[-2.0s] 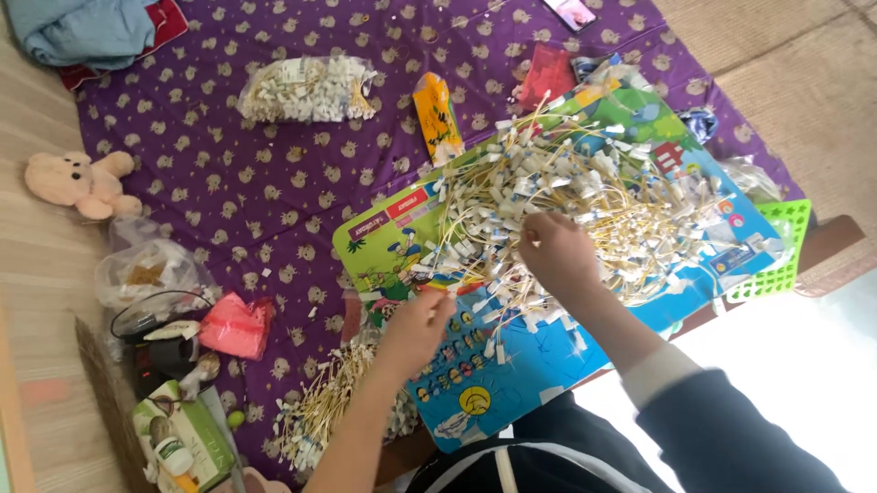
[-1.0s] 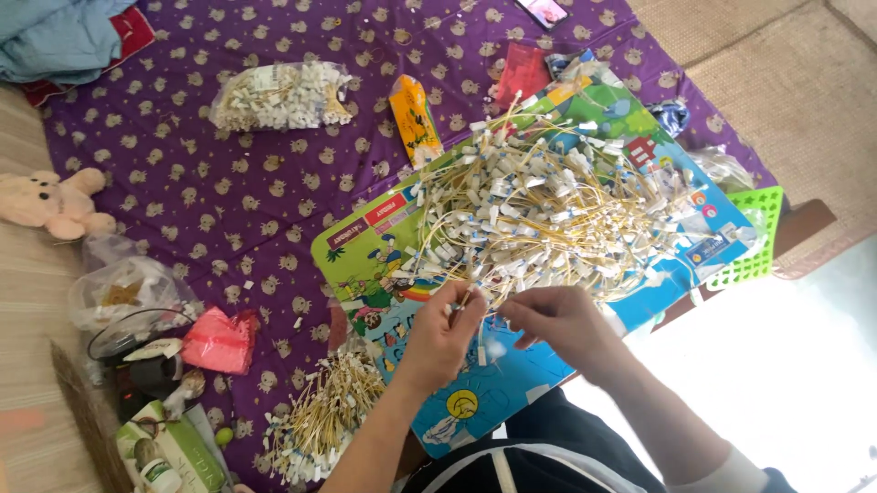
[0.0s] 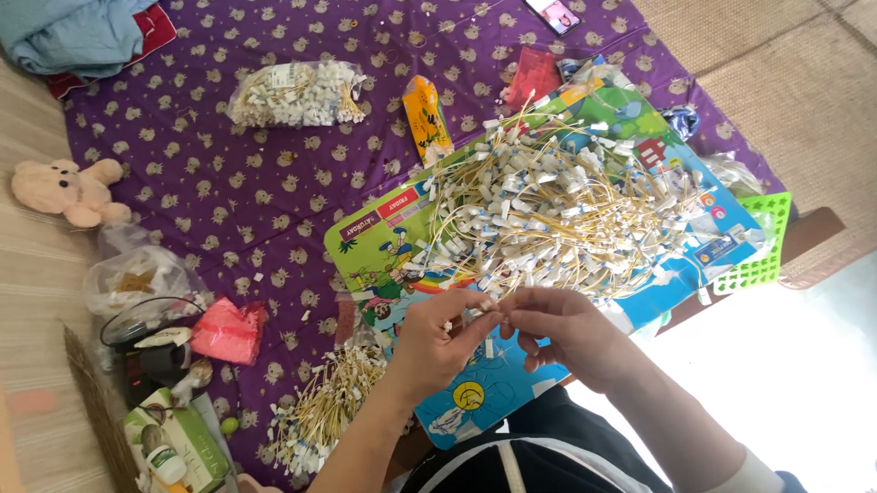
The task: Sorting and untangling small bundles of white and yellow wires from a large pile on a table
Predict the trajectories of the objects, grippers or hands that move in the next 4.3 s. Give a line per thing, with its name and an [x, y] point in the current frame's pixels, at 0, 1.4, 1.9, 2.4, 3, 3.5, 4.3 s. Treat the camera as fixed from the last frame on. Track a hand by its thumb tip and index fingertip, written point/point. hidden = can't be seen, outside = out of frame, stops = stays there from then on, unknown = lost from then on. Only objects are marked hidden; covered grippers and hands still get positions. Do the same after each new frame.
small bunch of yellow wires with white connectors: [470, 318] [465, 340] [467, 320] [461, 317] [475, 302] [464, 299] [466, 321]
left hand: [497, 312]/[500, 308] [491, 333]/[496, 326] [483, 332]/[498, 309] [466, 323]/[463, 324] [487, 310]/[485, 323] [492, 294]/[498, 299] [488, 319]/[495, 312]
right hand: [509, 317]/[497, 317] [498, 323]/[497, 331] [491, 325]/[487, 338] [587, 231]/[585, 227] [536, 292]/[528, 279] [494, 299]/[491, 301] [502, 312]/[493, 319]

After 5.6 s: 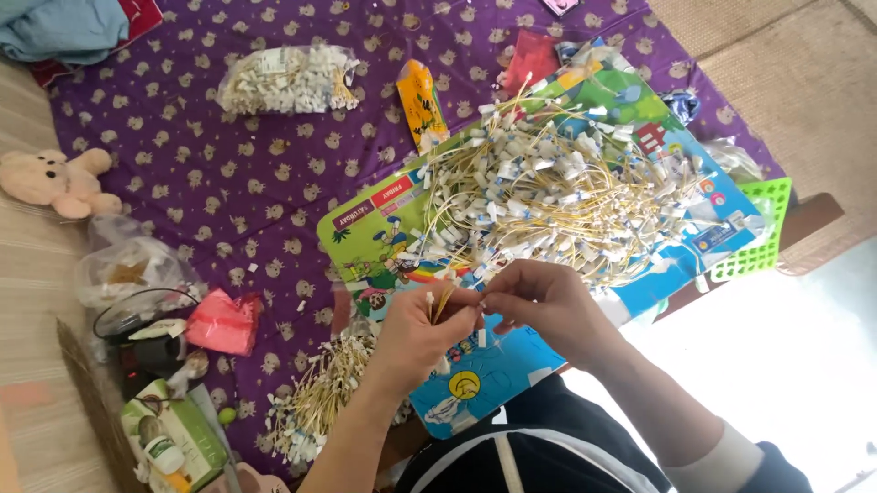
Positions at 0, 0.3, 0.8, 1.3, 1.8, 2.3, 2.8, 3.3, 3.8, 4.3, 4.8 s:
small bunch of yellow wires with white connectors: [441, 304] [447, 306] [452, 302] [482, 298] [461, 291] [473, 319] [463, 327] [468, 339] [465, 352] stops
left hand: [476, 308]/[488, 299] [481, 316]/[482, 307] [465, 290]/[477, 305] [495, 312]/[491, 308] [484, 278]/[491, 291] [486, 292]/[499, 287] [488, 296]/[498, 287] [489, 313]/[503, 300] [469, 331]/[501, 307] [496, 329]/[505, 310] [480, 328]/[493, 308]
right hand: [485, 301]/[482, 296] [481, 308]/[483, 303] [595, 221]/[594, 212] [579, 235]/[575, 216] [557, 240]/[551, 231] [505, 291]/[496, 292] [510, 295]/[494, 297] [509, 311]/[503, 288] [508, 319]/[503, 324] stops

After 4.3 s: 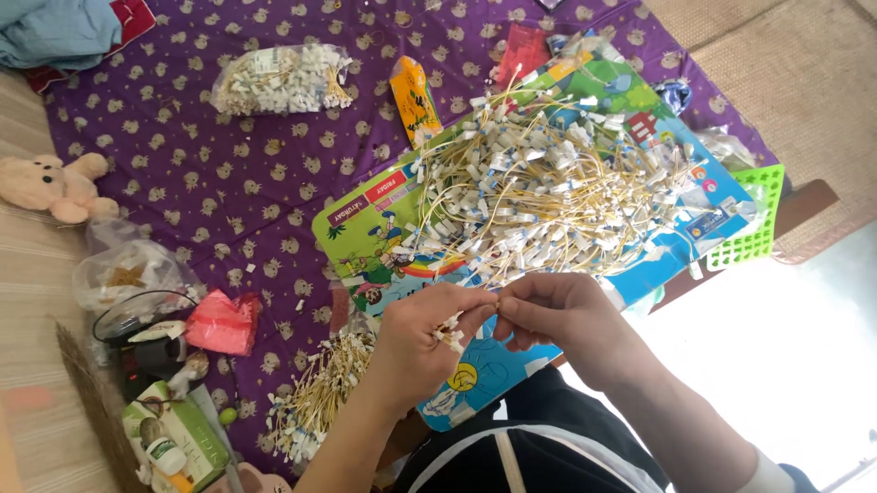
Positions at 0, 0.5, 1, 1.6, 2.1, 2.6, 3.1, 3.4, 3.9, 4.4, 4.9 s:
small bunch of yellow wires with white connectors: [449, 331] [456, 334] [470, 345] [464, 350] [428, 339] [428, 357] [435, 409] [453, 434] [463, 429] [449, 365] [420, 346]
left hand: [488, 316]/[496, 297] [472, 316]/[484, 295] [467, 329]/[489, 305] [450, 343]/[492, 315] [494, 323]/[493, 323] [503, 339]/[503, 339] [509, 354]/[505, 352] [506, 372]/[513, 356] [504, 361]/[514, 344] [489, 342]/[495, 339] [493, 335]/[489, 343]
right hand: [503, 307]/[495, 314] [504, 303]/[500, 314] [498, 313]/[494, 321] [503, 318]/[497, 328] [521, 322]/[506, 330] [530, 332]/[514, 339] [535, 342]/[525, 335] [542, 341]/[532, 334] [545, 342]/[529, 328] [519, 325]/[511, 325] [530, 315]/[517, 313]

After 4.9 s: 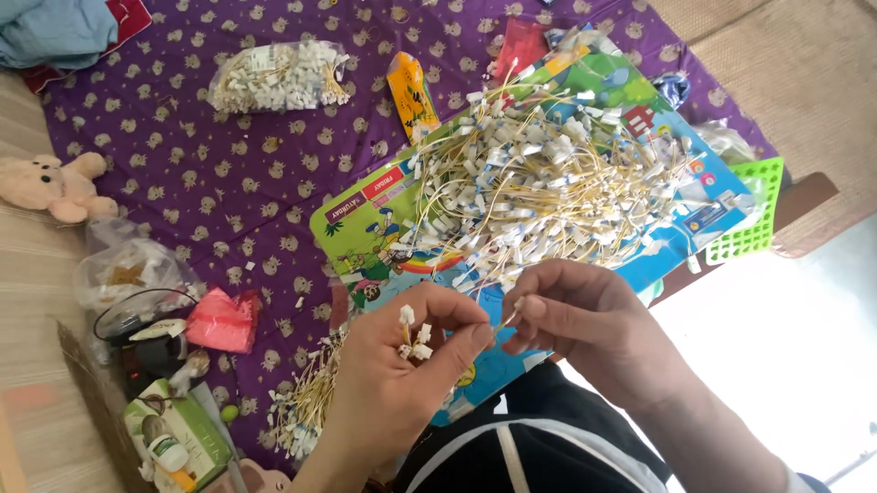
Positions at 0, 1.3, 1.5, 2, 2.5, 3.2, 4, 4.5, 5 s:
small bunch of yellow wires with white connectors: [415, 338] [413, 339] [415, 337] [414, 320] [454, 329] [475, 349] [501, 337] [524, 333] [535, 358]
left hand: [487, 326]/[483, 334] [488, 329]/[487, 334] [490, 326]/[483, 325] [478, 309]/[478, 308] [481, 317]/[486, 314] [465, 326]/[497, 296] [520, 317]/[534, 289] [531, 304]/[558, 287] [551, 320]/[568, 307]
right hand: [525, 307]/[513, 305] [518, 323]/[515, 310] [519, 322]/[517, 308] [513, 317]/[507, 312] [508, 298]/[502, 311] [510, 295]/[509, 316] [555, 281]/[552, 289] [560, 295]/[554, 312] [563, 308]/[554, 320]

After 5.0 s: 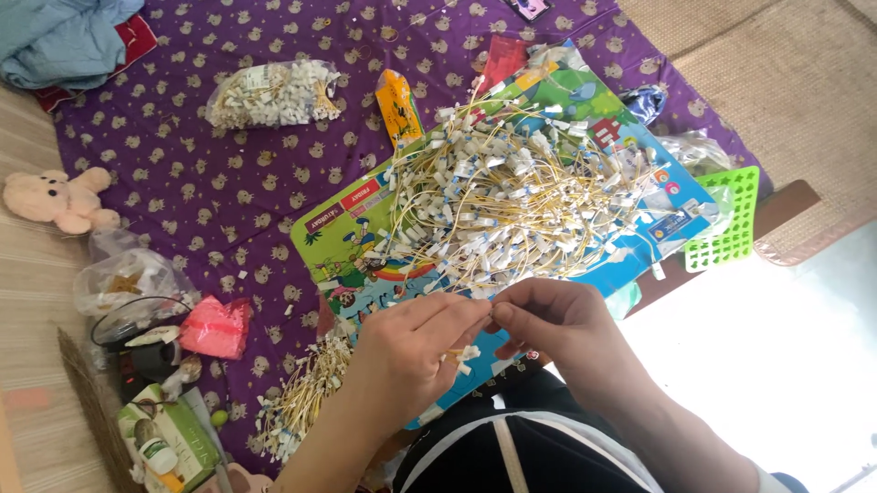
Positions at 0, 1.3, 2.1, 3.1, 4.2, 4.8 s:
small bunch of yellow wires with white connectors: [463, 355] [449, 359] [431, 314] [423, 306] [426, 294] [445, 280]
left hand: [474, 319]/[488, 307] [431, 348]/[486, 315] [464, 331]/[466, 323] [430, 313]/[425, 315] [419, 313]/[422, 298] [433, 289]/[455, 275]
right hand: [494, 309]/[489, 321] [498, 318]/[491, 333] [475, 330]/[472, 338] [483, 202]/[482, 200] [488, 233]/[484, 233] [496, 221]/[488, 224]

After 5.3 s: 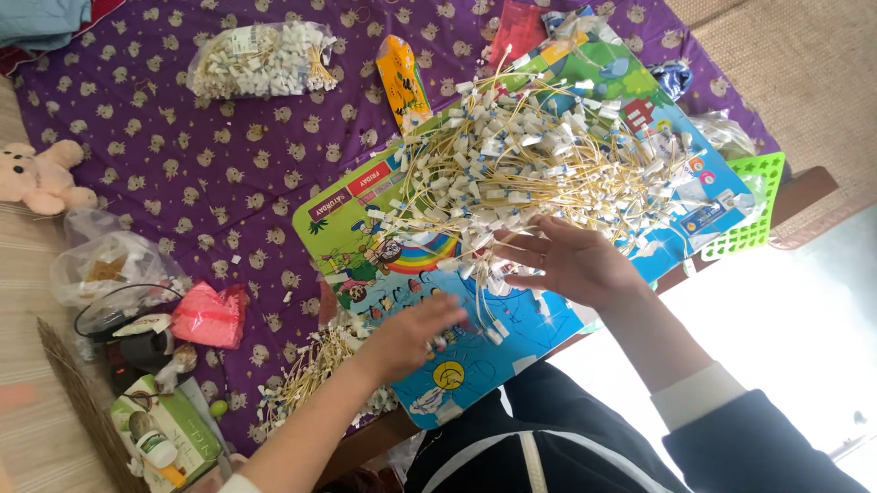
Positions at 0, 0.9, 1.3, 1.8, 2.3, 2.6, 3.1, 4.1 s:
small bunch of yellow wires with white connectors: [449, 326] [435, 300] [453, 360] [421, 386] [444, 398] [443, 400] [423, 365] [386, 320]
left hand: [430, 332]/[467, 316] [429, 301]/[428, 302] [446, 347]/[458, 336] [455, 373]/[456, 367] [447, 390]/[465, 378] [442, 394]/[469, 375] [446, 383]/[454, 362] [404, 322]/[405, 331]
right hand: [545, 223]/[535, 227] [534, 306]/[524, 303] [465, 329]/[464, 340] [468, 358]/[458, 361] [472, 371]/[470, 382] [477, 368]/[476, 378] [458, 374]/[457, 389] [566, 183]/[570, 187]

